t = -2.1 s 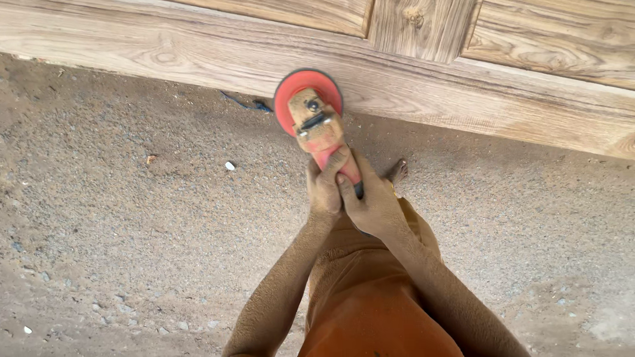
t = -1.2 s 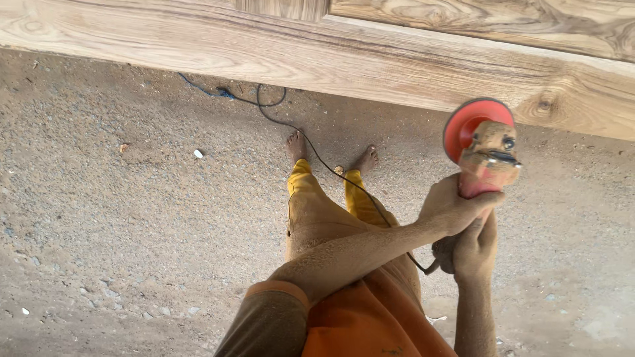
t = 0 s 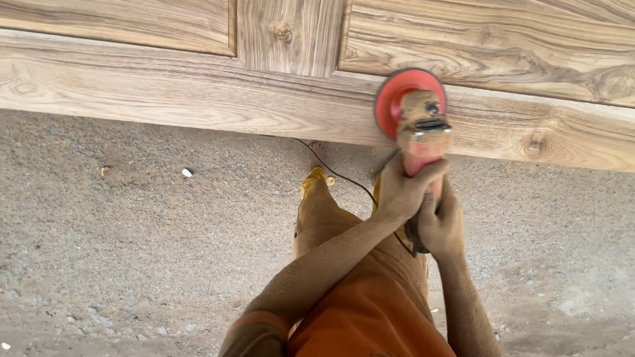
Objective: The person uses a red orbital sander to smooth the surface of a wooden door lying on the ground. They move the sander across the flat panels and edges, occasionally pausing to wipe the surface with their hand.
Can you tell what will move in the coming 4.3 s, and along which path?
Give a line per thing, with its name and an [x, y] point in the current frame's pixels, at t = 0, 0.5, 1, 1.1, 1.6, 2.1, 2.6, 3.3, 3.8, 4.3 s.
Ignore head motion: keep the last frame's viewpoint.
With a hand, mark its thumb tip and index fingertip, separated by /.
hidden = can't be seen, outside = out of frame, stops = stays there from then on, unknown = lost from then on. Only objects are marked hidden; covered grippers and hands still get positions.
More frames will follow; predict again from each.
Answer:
red orbital sander: [422, 137] [611, 167] [501, 154] [422, 135] [382, 146] [604, 180] [551, 170] [455, 166] [629, 199] [546, 156]
left hand: [443, 165]/[433, 159] outside/[601, 196] [519, 187]/[503, 178] [443, 160]/[438, 157] [407, 174]/[406, 164] [631, 210]/[598, 198] [569, 201]/[546, 190] [481, 193]/[470, 189] outside/[616, 222] [566, 182]/[544, 177]
right hand: [428, 184]/[424, 169] [612, 210]/[581, 200] [503, 201]/[486, 187] [439, 187]/[437, 164] [405, 195]/[413, 172] [604, 221]/[576, 212] [557, 215]/[542, 198] [473, 211]/[471, 189] [632, 242]/[599, 230] [558, 202]/[527, 192]

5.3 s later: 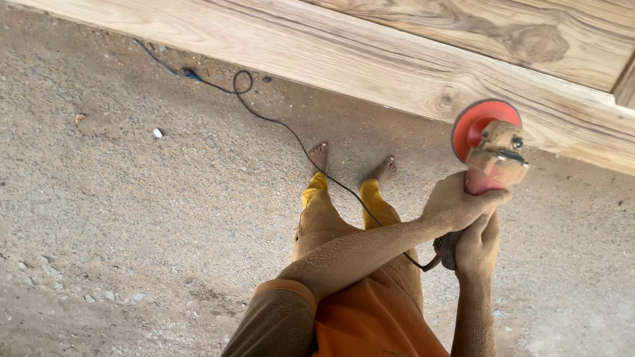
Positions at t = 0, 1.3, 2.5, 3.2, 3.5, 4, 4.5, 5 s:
red orbital sander: [492, 166] [443, 163] outside [511, 176] [590, 204] [587, 203] outside [576, 138]
left hand: [507, 197]/[489, 190] [462, 188]/[452, 180] outside [534, 201]/[521, 196] [618, 232]/[595, 220] [630, 231]/[609, 225] outside [602, 167]/[578, 164]
right hand: [486, 206]/[471, 201] [444, 208]/[458, 186] outside/[614, 245] [525, 222]/[530, 193] [589, 246]/[583, 229] [583, 244]/[565, 232] outside/[624, 221] [580, 182]/[565, 168]

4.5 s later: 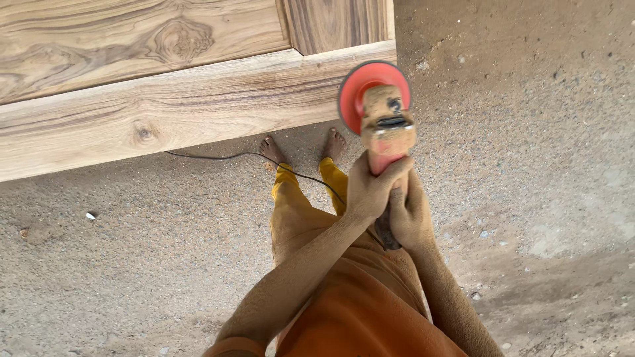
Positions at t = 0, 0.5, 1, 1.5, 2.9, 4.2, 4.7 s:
red orbital sander: [387, 134] [280, 114] [3, 190] [174, 129] [35, 178] [291, 138] [123, 188]
left hand: [405, 162]/[398, 155] [299, 138]/[305, 134] [27, 193]/[67, 177] [180, 148]/[197, 145] [61, 188]/[88, 177] [300, 168]/[304, 157] [138, 199]/[160, 190]
right hand: [395, 178]/[397, 161] [299, 158]/[302, 141] [45, 216]/[60, 178] [192, 171]/[210, 151] [63, 213]/[76, 175] [299, 181]/[300, 170] [150, 221]/[157, 185]

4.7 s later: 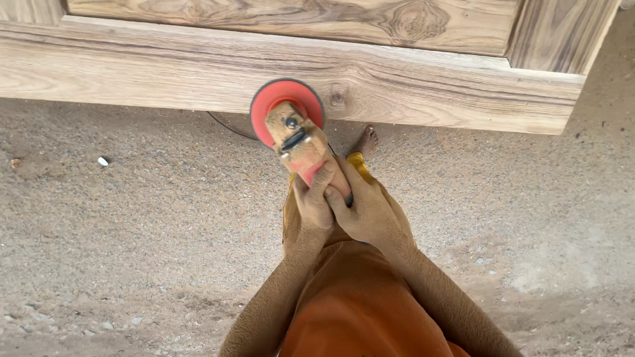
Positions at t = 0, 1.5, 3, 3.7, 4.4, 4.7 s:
red orbital sander: [304, 150] [467, 157] [541, 159] [445, 124] [551, 140] [456, 118]
left hand: [327, 165]/[332, 161] [488, 180]/[476, 172] [560, 185]/[541, 181] [467, 145]/[456, 142] [579, 168]/[553, 156] [484, 143]/[463, 138]
right hand: [331, 191]/[337, 156] [483, 204]/[488, 172] [545, 200]/[533, 185] [479, 166]/[478, 136] [554, 179]/[529, 170] [462, 161]/[445, 151]

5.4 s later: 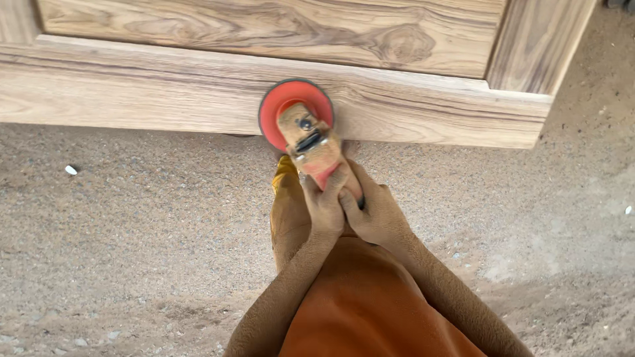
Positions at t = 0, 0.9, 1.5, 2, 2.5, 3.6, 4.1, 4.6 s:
red orbital sander: [315, 152] [605, 181] [529, 130] [319, 139] [517, 140] outside outside outside
left hand: [341, 168]/[344, 165] [619, 210]/[580, 194] [552, 158]/[526, 152] [349, 154]/[348, 148] [543, 166]/[522, 159] [571, 52]/outside [597, 16]/outside [543, 151]/[555, 114]
right hand: [339, 190]/[345, 156] [593, 213]/[571, 197] [531, 168]/[513, 156] [353, 178]/[356, 147] [520, 177]/[493, 178] outside/[617, 264] outside outside

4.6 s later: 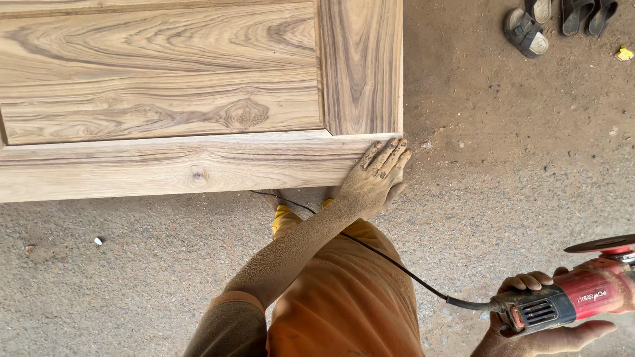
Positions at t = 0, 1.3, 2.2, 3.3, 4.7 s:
red orbital sander: [587, 291] [614, 296] hidden [524, 41] [367, 60]
left hand: [407, 185]/[409, 150] [380, 15]/outside [209, 173]/[193, 140] [338, 179]/[331, 176] [396, 30]/[381, 43]
right hand: [608, 334]/[558, 282] [631, 304]/[586, 262] [528, 145]/[487, 125] [522, 81]/[511, 65] [414, 39]/[385, 43]

